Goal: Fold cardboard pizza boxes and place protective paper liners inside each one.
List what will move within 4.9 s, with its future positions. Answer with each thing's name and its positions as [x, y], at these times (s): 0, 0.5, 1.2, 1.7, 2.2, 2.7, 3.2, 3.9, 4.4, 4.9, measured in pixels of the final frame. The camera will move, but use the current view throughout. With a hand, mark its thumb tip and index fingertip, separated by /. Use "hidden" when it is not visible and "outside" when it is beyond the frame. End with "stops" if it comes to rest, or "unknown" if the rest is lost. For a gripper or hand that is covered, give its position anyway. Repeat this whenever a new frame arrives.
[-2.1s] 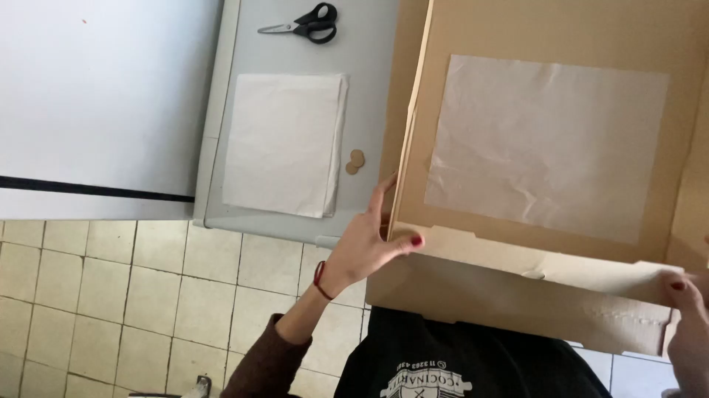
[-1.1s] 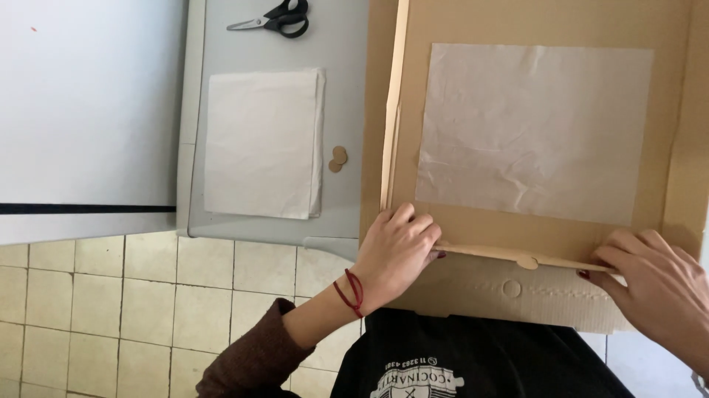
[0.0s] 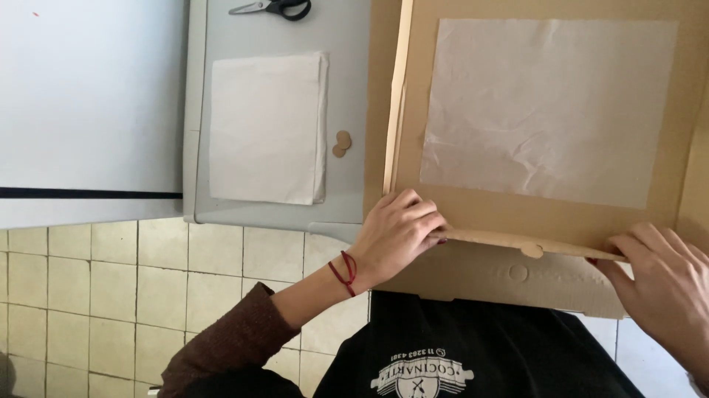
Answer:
cardboard pizza box: [545, 116] [548, 113] [532, 131] [536, 130] [539, 124] [549, 119] [557, 121] [537, 104] [534, 122] [529, 124]
left hand: [443, 239]/[438, 230] [434, 235]/[438, 227] [434, 234]/[435, 234] [430, 237]/[429, 236] [428, 234]/[429, 231] [432, 227]/[426, 227] [429, 234]/[418, 227] [513, 241]/[519, 233] [349, 121]/[342, 101] outside
right hand: [593, 258]/[614, 249] [598, 262]/[617, 251] [596, 275]/[612, 259] [596, 278]/[614, 267] [598, 278]/[615, 263] [604, 277]/[620, 262] [599, 274]/[622, 261] [603, 259]/[600, 240] [624, 304]/[612, 280] outside

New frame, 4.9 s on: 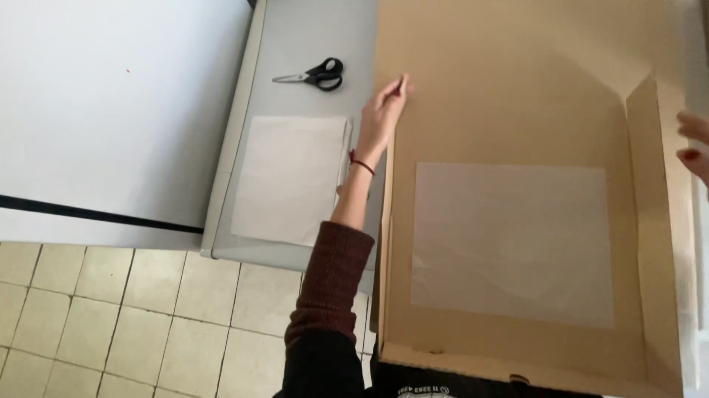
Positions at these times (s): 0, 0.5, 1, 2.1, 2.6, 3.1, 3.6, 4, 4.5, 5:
cardboard pizza box: [518, 210] [512, 203] [506, 193] [504, 177] [527, 239] [513, 245] [517, 204] [512, 209] [511, 209] [505, 212]
left hand: [402, 91]/[405, 74] [388, 116]/[388, 86] [384, 117]/[401, 110] [382, 133]/[377, 134] [347, 194]/[376, 146] [378, 372]/[370, 241] [392, 308]/[398, 238] [404, 311]/[400, 256] [406, 267]/[379, 215] [406, 269]/[382, 216]
right hand: [682, 149]/[684, 122] [635, 109]/[607, 101] [628, 114]/[644, 95] [655, 126]/[650, 137] [684, 118]/[695, 106] [680, 301]/[683, 265] [611, 328]/[637, 281] [614, 339]/[620, 303] [631, 203]/[635, 211] [633, 209]/[634, 211]

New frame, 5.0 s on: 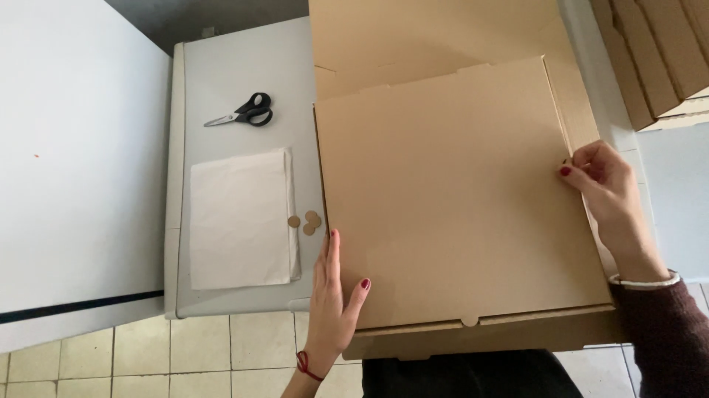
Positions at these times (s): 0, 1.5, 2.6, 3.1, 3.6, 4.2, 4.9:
cardboard pizza box: [452, 197] outside hidden hidden hidden hidden hidden
small round cardboard cutout: [294, 221] [294, 221] [294, 221] [294, 221] [294, 221] [318, 218] [324, 213]
left hand: [368, 278]/[332, 231] outside [513, 84]/[520, 80] [309, 256]/[294, 241] [301, 259]/[299, 255] [298, 259]/[301, 252] [297, 255]/[296, 251]
right hand: [573, 163]/[574, 165] outside unknown

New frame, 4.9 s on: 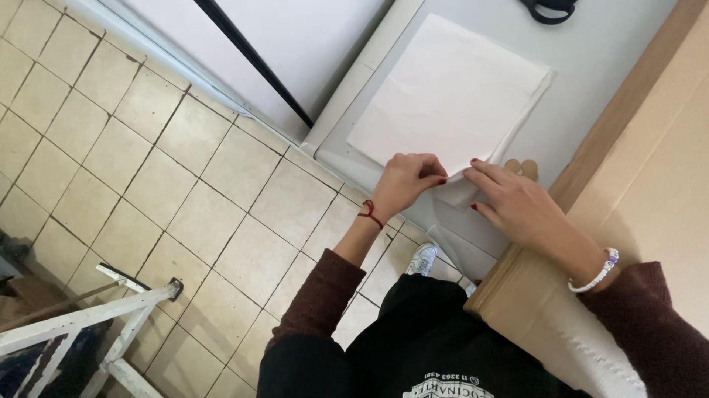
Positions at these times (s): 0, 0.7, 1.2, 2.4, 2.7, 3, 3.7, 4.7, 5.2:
left hand: [441, 179]/[442, 175] [447, 177]/[448, 173] [437, 177]/[448, 175] [443, 157]/[447, 135] [501, 97]/[501, 71] [532, 83]/[524, 69] [513, 73]/[513, 65] [511, 74]/[503, 60] [518, 66]/[504, 73]
right hand: [476, 207]/[468, 173] [469, 186]/[465, 173] [463, 182]/[460, 179] [473, 173]/[466, 134] [475, 175]/[469, 135] [480, 166]/[474, 142] [478, 174]/[468, 136] stops

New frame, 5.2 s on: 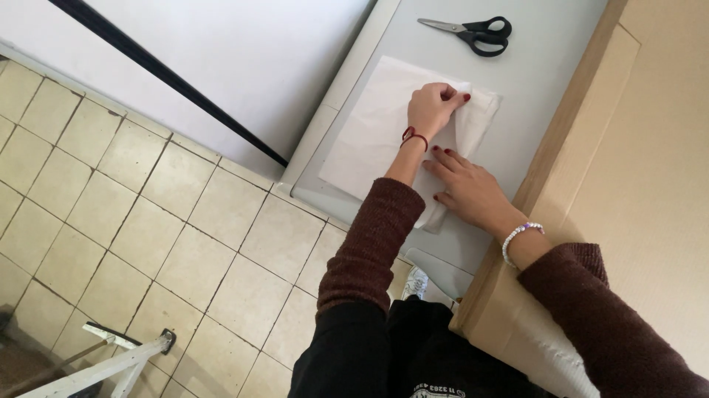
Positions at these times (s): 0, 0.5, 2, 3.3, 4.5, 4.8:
left hand: [467, 96]/[456, 102] [454, 103]/[452, 90] [459, 102]/[455, 105] [451, 103]/[446, 97] [452, 98]/[449, 97] [451, 106]/[448, 103]
right hand: [439, 199]/[426, 163] [441, 199]/[428, 164] [468, 143]/[464, 119] [468, 144]/[464, 116] [464, 157]/[463, 125] [458, 155]/[455, 121]

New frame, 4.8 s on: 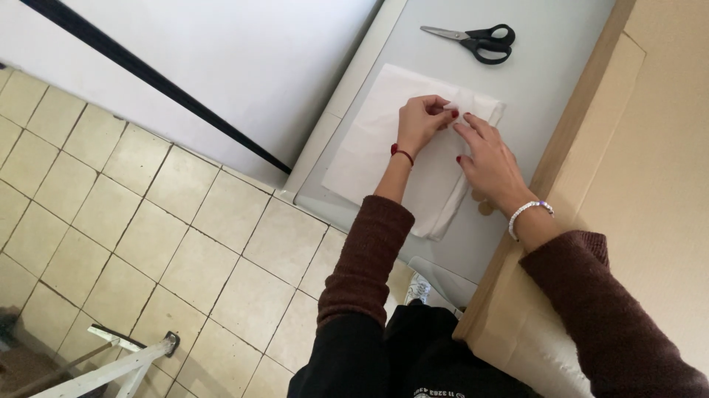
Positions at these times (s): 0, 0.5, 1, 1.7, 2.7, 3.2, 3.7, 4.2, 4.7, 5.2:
white paper liner sheet: [405, 147] [404, 149] [404, 148] [405, 149] [351, 93] [415, 99] [483, 153] [564, 184] [569, 216] [621, 190]
left hand: [454, 111]/[451, 107] [452, 102]/[445, 119] [452, 108]/[443, 113] [439, 99]/[441, 99] [324, 15]/[331, 17] [484, 148]/[490, 135] [550, 277]/[556, 261] [554, 220]/[555, 213] [576, 224]/[563, 213] [554, 250]/[549, 241]
right hand: [461, 160]/[457, 126] [458, 167]/[455, 135] [459, 161]/[454, 130] [454, 172]/[445, 134] [457, 175]/[453, 134] [516, 126]/[491, 129] [540, 169]/[530, 161] [599, 163]/[573, 176] [593, 182]/[577, 197] [688, 162]/[638, 192]

